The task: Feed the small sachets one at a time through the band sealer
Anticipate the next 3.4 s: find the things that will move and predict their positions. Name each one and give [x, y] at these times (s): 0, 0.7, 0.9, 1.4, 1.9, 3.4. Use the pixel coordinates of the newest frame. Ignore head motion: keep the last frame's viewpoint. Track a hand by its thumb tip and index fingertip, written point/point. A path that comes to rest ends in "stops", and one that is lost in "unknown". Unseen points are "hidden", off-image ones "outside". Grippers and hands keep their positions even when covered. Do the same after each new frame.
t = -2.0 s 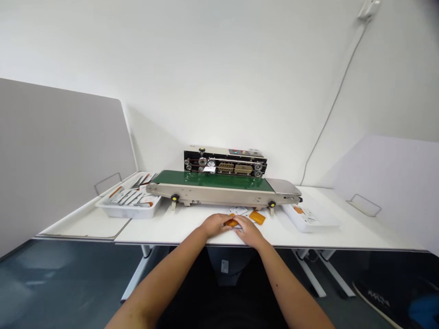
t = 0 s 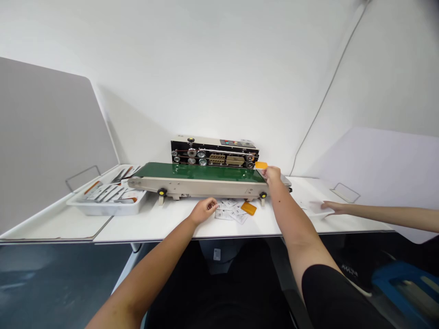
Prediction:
orange sachet: [261, 165] [232, 167] stops
small white sachet: hidden [225, 210] [220, 209] [218, 210] [222, 212] [248, 166]
left hand: [218, 206]/[217, 206] [222, 219]/[224, 213] [218, 208]/[219, 209] [219, 218]/[221, 207] [219, 213]/[222, 202] [217, 210]/[216, 204]
right hand: [263, 168]/[265, 167] [224, 207]/[223, 199] [219, 214]/[218, 206] [222, 212]/[218, 211] [225, 207]/[222, 205] [252, 166]/[253, 166]

